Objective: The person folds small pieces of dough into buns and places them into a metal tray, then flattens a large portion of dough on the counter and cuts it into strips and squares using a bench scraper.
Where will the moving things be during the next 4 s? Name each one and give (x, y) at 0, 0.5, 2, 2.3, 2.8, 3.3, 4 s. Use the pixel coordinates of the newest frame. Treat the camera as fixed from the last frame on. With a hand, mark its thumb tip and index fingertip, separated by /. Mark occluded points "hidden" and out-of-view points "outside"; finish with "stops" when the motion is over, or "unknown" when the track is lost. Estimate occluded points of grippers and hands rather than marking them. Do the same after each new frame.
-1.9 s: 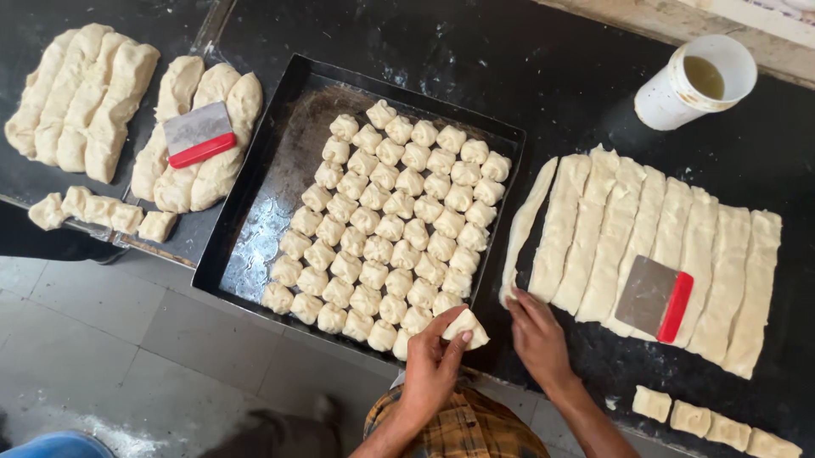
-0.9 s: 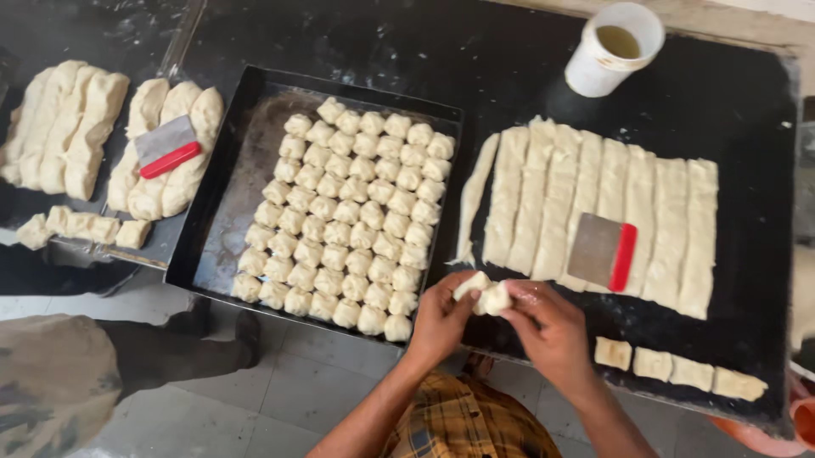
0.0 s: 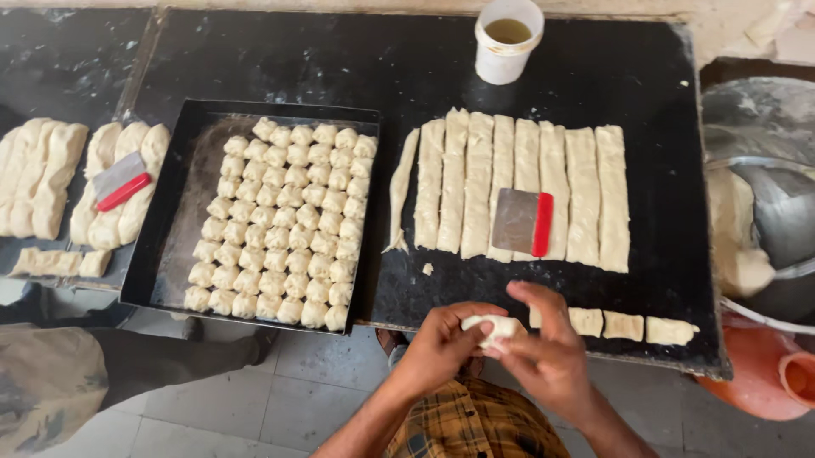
dough piece shaped into a bun: (493, 332) (489, 327) (278, 112) stops
dough piece shaped into a bun: (537, 317) (537, 317) (537, 317) (537, 317) (537, 317) (557, 315) (406, 283)
thin dough strip: (401, 186) (401, 186) (401, 186) (401, 186) (401, 186) (401, 186) (435, 158)
left hand: (485, 323)/(503, 313) (487, 345)/(483, 310) (337, 266)/(347, 257) (335, 264)/(347, 255) (469, 275)/(484, 274) (553, 308)/(565, 309) (406, 292)/(400, 274)
right hand: (496, 340)/(498, 327) (498, 324)/(494, 313) (287, 113)/(277, 102) (292, 101)/(281, 82) (610, 290)/(607, 277) (573, 327)/(576, 308) (430, 217)/(429, 210)

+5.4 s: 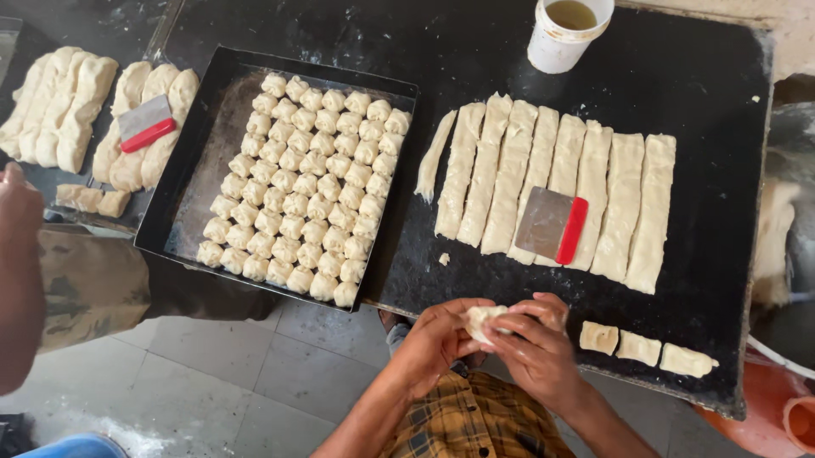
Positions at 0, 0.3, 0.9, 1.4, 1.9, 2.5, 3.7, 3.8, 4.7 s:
dough piece shaped into a bun: (484, 323) (492, 331) (446, 310) (440, 309) (301, 239) (249, 242) stops
dough piece shaped into a bun: (599, 338) (599, 338) (599, 338) (599, 338) hidden hidden (523, 323) (494, 318) (446, 254)
left hand: (478, 323)/(494, 310) (492, 338)/(503, 319) (440, 308)/(449, 288) (434, 317)/(437, 293) (325, 314)/(334, 299) (324, 321)/(331, 307) (529, 327)/(525, 318) (499, 320)/(495, 308) (445, 256)/(450, 244)
right hand: (489, 348)/(484, 335) (512, 331)/(487, 300) (453, 347)/(440, 317) (452, 315)/(434, 280) (302, 241)/(286, 231) (252, 226)/(249, 209) (559, 289)/(563, 273) (512, 232)/(514, 221) (484, 277)/(487, 245)

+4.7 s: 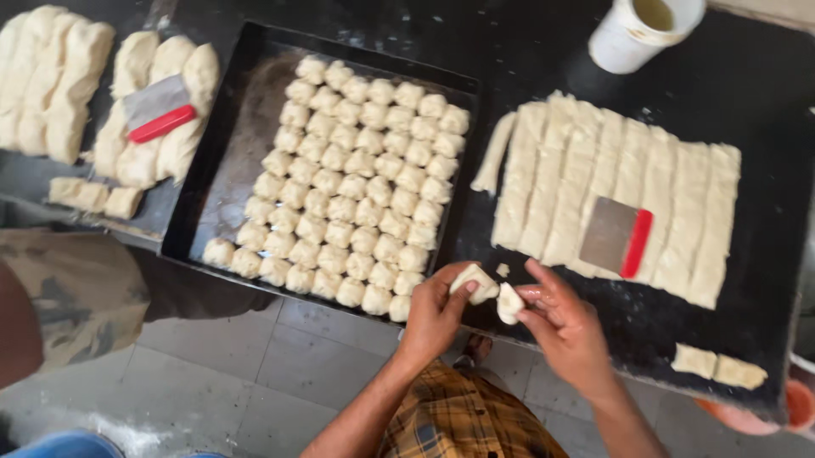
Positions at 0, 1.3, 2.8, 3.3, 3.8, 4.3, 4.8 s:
dough piece shaped into a bun: (475, 282) (589, 347) (256, 171) (258, 209) stops
square dough piece: (695, 361) (695, 361) (695, 361) (695, 361) (695, 361) (661, 352) (517, 303)
thin dough strip: (495, 151) (495, 151) (495, 151) (495, 151) (495, 151) (495, 151) (526, 116)
left hand: (472, 283)/(475, 266) (601, 367)/(602, 335) (379, 295)/(384, 281) (385, 290)/(390, 275) (589, 309)/(598, 303) (664, 347)/(661, 338) (527, 307)/(515, 291)
right hand: (518, 311)/(523, 273) (592, 344)/(585, 327) (261, 165)/(262, 149) (340, 176)/(332, 154) (763, 310)/(762, 291) (679, 356)/(685, 330) (509, 159)/(512, 142)

